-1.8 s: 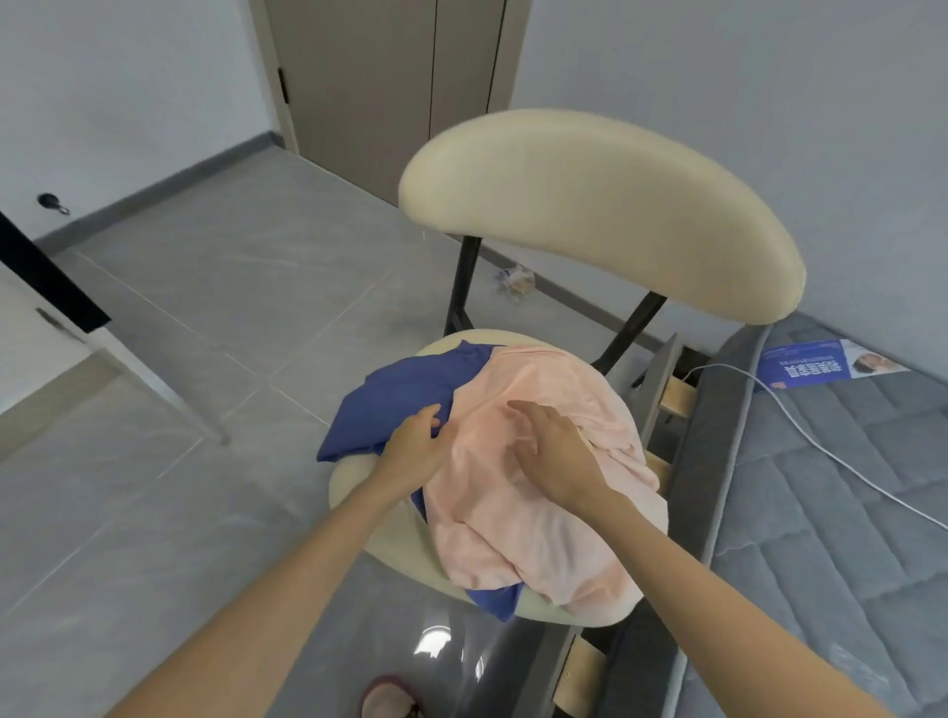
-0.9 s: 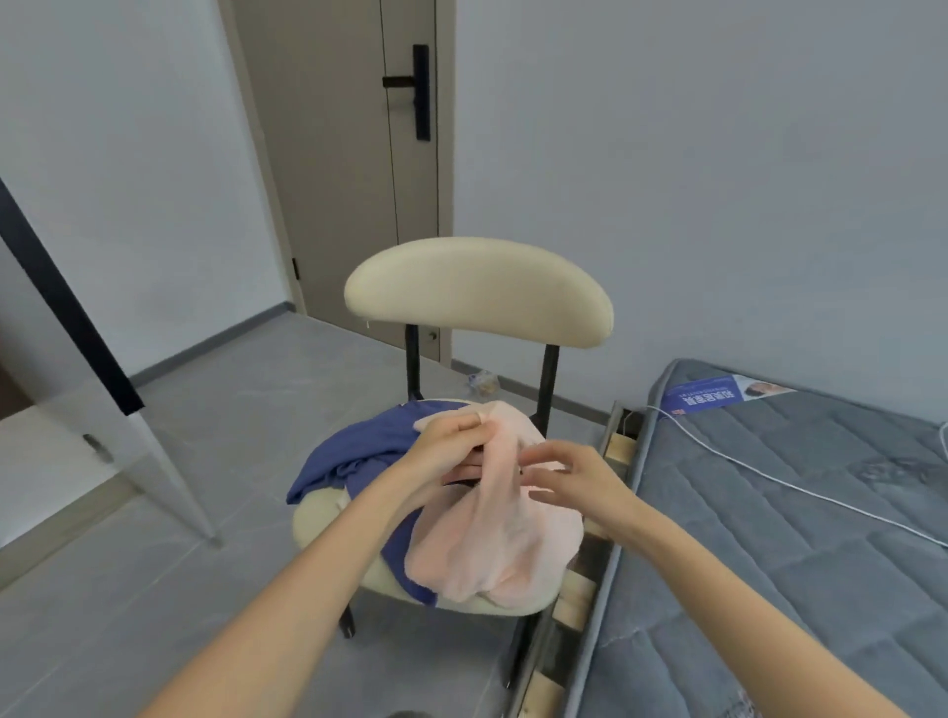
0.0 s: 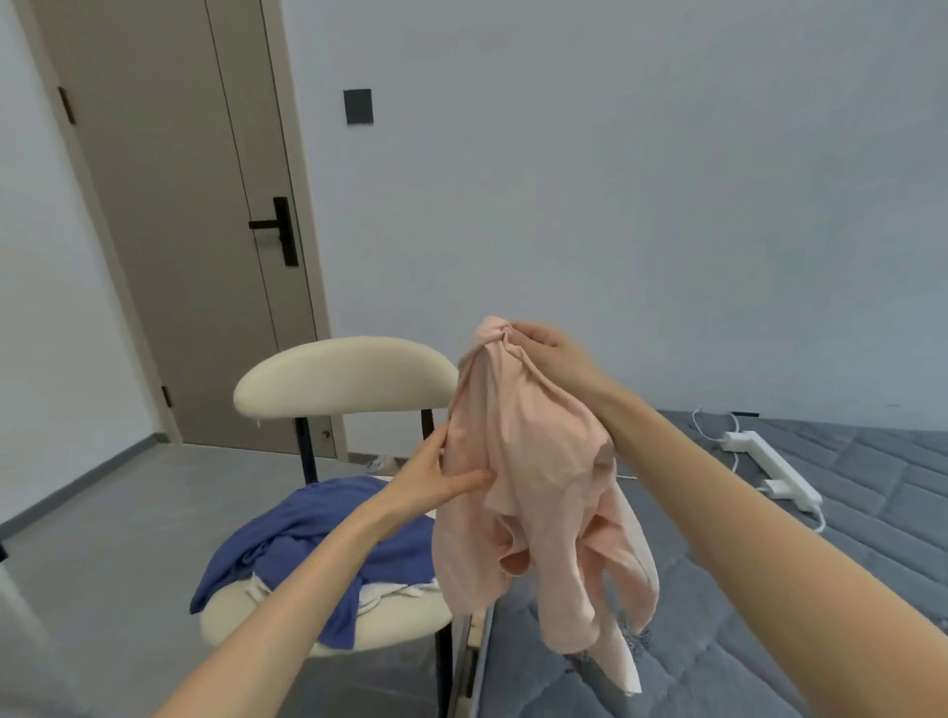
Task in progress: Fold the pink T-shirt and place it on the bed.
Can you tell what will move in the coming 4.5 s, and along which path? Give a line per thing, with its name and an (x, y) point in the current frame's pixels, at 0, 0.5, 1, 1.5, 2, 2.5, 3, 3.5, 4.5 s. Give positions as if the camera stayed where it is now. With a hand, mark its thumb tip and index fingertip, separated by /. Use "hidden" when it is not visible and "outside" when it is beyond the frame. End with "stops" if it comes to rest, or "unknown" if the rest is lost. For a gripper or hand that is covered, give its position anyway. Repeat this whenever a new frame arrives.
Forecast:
pink T-shirt: (536, 496) (570, 567) (619, 660) (614, 659) (628, 551) (627, 588) (583, 609) (537, 593) (751, 522)
left hand: (493, 470)/(476, 428) (527, 446)/(539, 477) (579, 556)/(588, 534) (570, 677)/(566, 670) (550, 402)/(555, 408) (611, 431)/(619, 435) (532, 410)/(553, 415) (424, 379)/(436, 387) (612, 289)/(608, 317)
right hand: (503, 332)/(481, 342) (660, 454)/(653, 471) (686, 547)/(665, 536) (672, 640)/(665, 635) (762, 492)/(763, 480) (610, 520)/(599, 502) (591, 560)/(606, 548) (665, 457)/(661, 451) (914, 272)/(943, 289)

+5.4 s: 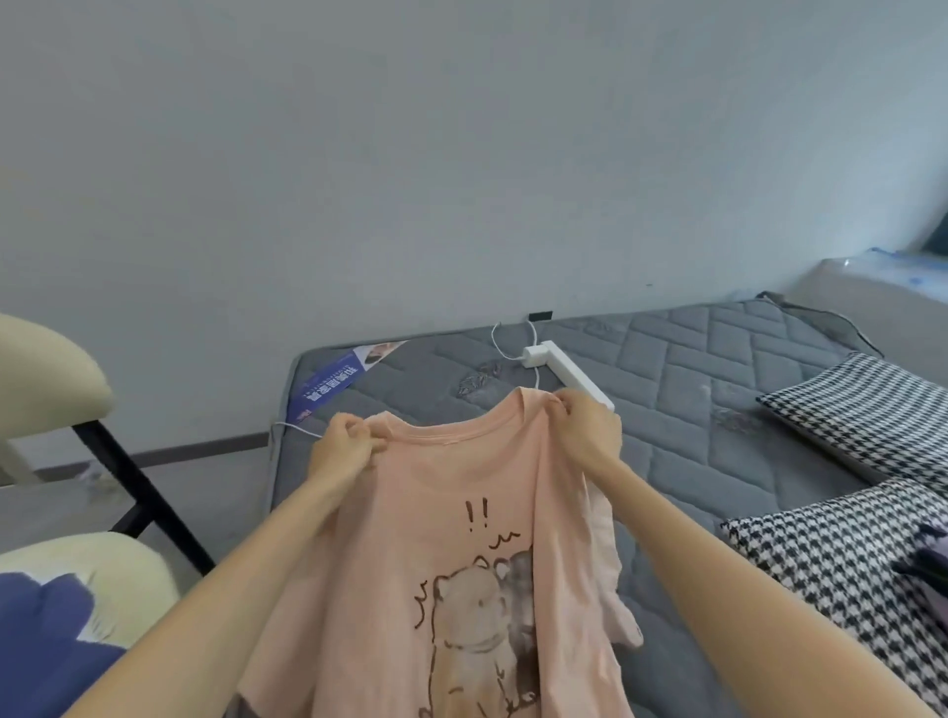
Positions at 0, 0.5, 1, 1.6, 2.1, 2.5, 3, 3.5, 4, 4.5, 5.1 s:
pink T-shirt: (459, 585) (452, 644) (470, 660) (498, 664) (495, 675) (498, 698) (499, 691) (465, 685) (436, 677) (424, 690) (480, 685)
left hand: (364, 425)/(370, 423) (455, 602)/(459, 554) (475, 637)/(465, 578) (499, 614)/(489, 567) (473, 657)/(454, 603) (311, 674)/(306, 694) (282, 703)/outside outside outside outside (356, 696)/(353, 698)
right hand: (558, 398)/(546, 402) (598, 538)/(617, 522) (640, 539)/(635, 559) (698, 592)/(701, 537) (572, 617)/(595, 572) (521, 622)/(501, 609) (370, 698)/(345, 682) (292, 630)/(278, 617) (240, 616)/(229, 595) (206, 560)/(201, 565) (449, 565)/(420, 567)

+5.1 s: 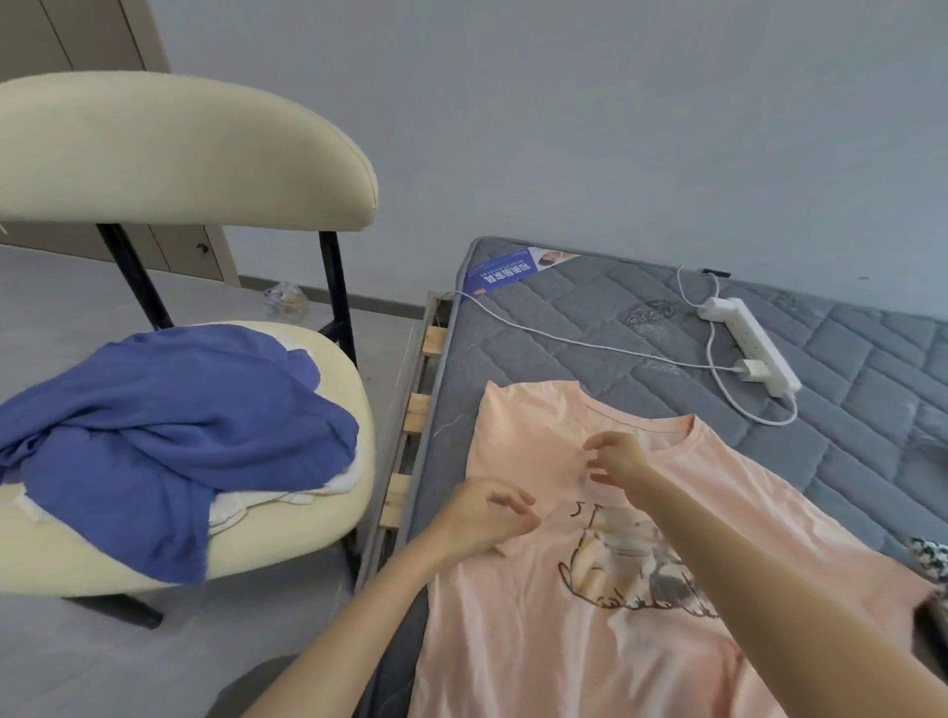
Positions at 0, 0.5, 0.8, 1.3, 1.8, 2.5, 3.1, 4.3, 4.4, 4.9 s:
pink T-shirt: (637, 563) (629, 563) (622, 555) (608, 549) (628, 565) (611, 607) (625, 618) (617, 641) (619, 637) (600, 615)
left hand: (540, 521)/(538, 522) (481, 534)/(473, 489) (458, 528)/(471, 515) (432, 499)/(434, 491) (501, 491)/(511, 480) (609, 614)/(612, 599) (642, 680)/(643, 640) outside outside (695, 662)/(700, 586)
right hand: (609, 462)/(585, 452) (502, 414)/(512, 388) (491, 401)/(485, 372) (493, 389)/(473, 382) (582, 417)/(563, 396) (723, 670)/(706, 644) outside/(759, 689) outside outside (850, 637)/(858, 651)

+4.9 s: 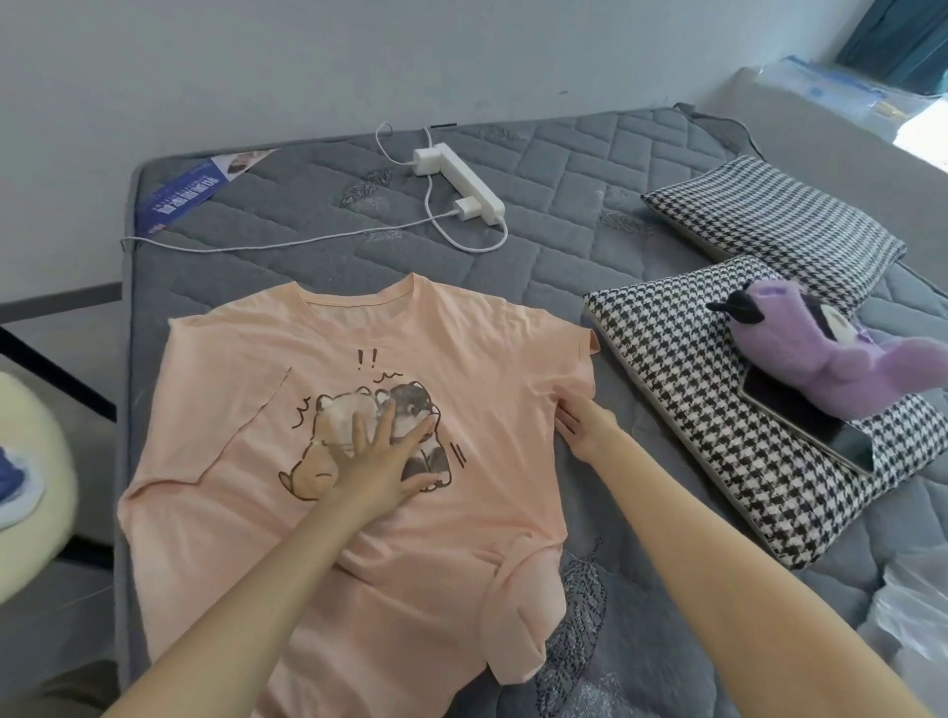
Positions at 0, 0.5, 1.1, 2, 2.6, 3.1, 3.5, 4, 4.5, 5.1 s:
pink T-shirt: (355, 481) (348, 474) (356, 478) (363, 443) (363, 440) (365, 438) (363, 437) (359, 437) (361, 339) (373, 396)
left hand: (438, 473)/(432, 412) (423, 482)/(411, 412) (402, 475)/(409, 408) (277, 365)/(279, 331) (290, 369)/(277, 366) (294, 349)/(286, 318) (273, 367)/(238, 287) (265, 332)/(231, 327) (185, 193)/(208, 196) (209, 297)/(241, 269)
right hand: (547, 390)/(560, 397) (465, 405)/(465, 411) (482, 366)/(497, 382) (432, 337)/(419, 331) (407, 340)/(396, 342) (413, 340)/(395, 312) (434, 341)/(447, 268) (447, 305)/(441, 305) (463, 175)/(450, 169) (449, 287)/(464, 267)

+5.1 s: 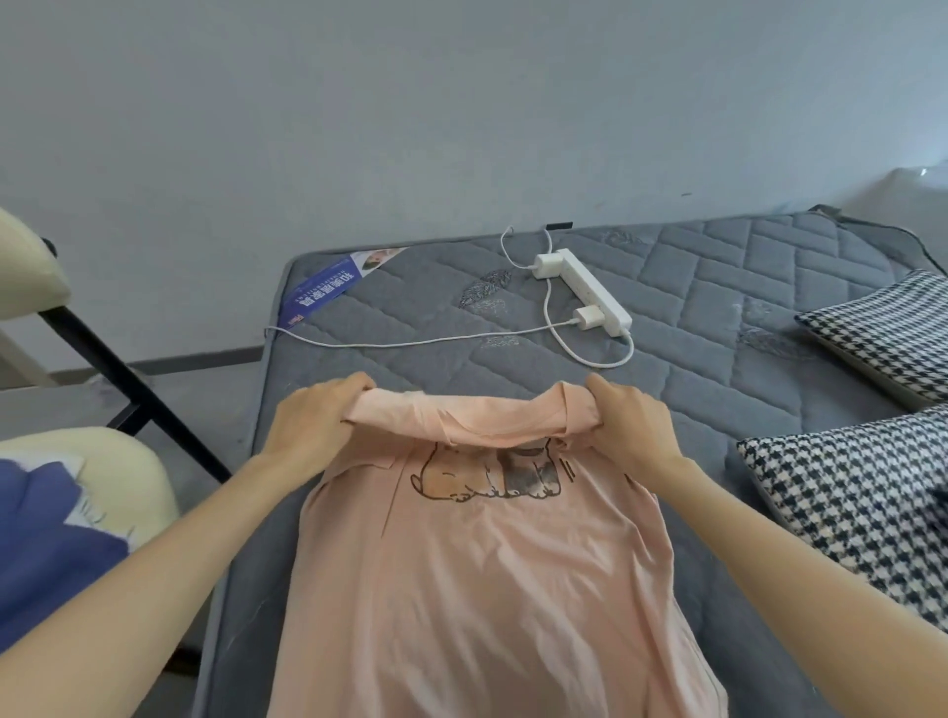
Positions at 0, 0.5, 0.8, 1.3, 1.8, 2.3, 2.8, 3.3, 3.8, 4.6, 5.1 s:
pink T-shirt: (486, 548) (486, 656) (481, 671) (478, 666) (470, 618) (471, 609) (475, 608) (482, 605) (484, 610) (463, 432) (473, 437)
left hand: (336, 414)/(370, 387) (341, 608)/(394, 564) (342, 654)/(380, 639) (334, 556)/(358, 536) (336, 461)/(331, 477) (313, 465)/(292, 458) (462, 516)/(457, 475) (457, 514)/(441, 474) (404, 482)/(403, 445) (280, 267)/(229, 277) (123, 146)/(46, 191)
right hand: (580, 424)/(602, 407) (629, 633)/(595, 598) (596, 684)/(585, 670) (508, 563)/(495, 549) (471, 508)/(455, 457) (462, 501)/(460, 451) (635, 498)/(658, 481) (652, 458)/(656, 476) (600, 479)/(583, 443) (680, 270)/(668, 257) (900, 183)/(829, 180)

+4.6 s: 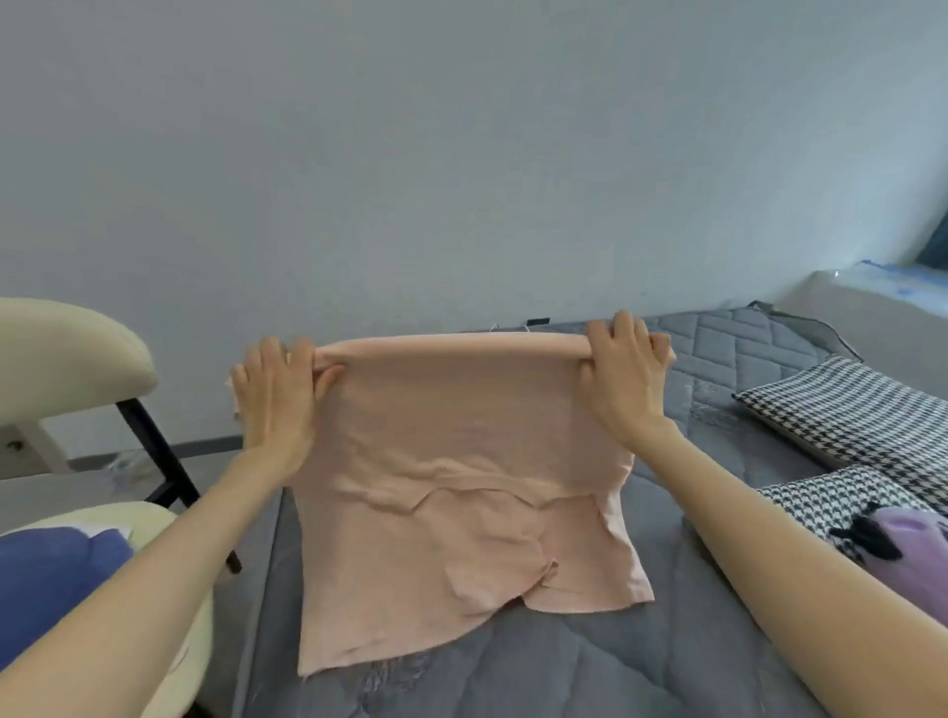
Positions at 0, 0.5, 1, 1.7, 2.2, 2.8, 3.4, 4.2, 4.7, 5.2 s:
pink T-shirt: (462, 481) (470, 468) (466, 566) (491, 604) (487, 574) (489, 649) (490, 652) (491, 649) stops
left hand: (336, 366)/(301, 373) (290, 312)/(242, 333) outside (355, 463)/(349, 429) (339, 445)/(362, 415) (315, 609)/(371, 555) (360, 714)/(370, 657) (289, 626)/(306, 641) (301, 605)/(301, 602) (314, 579)/(317, 576)
right hand: (606, 364)/(598, 355) (679, 327)/(657, 321) outside (651, 454)/(632, 442) (622, 428)/(607, 417) (643, 556)/(632, 548) (666, 674)/(646, 656) (474, 663)/(453, 653) (305, 654)/(278, 656) (314, 699)/(285, 697)

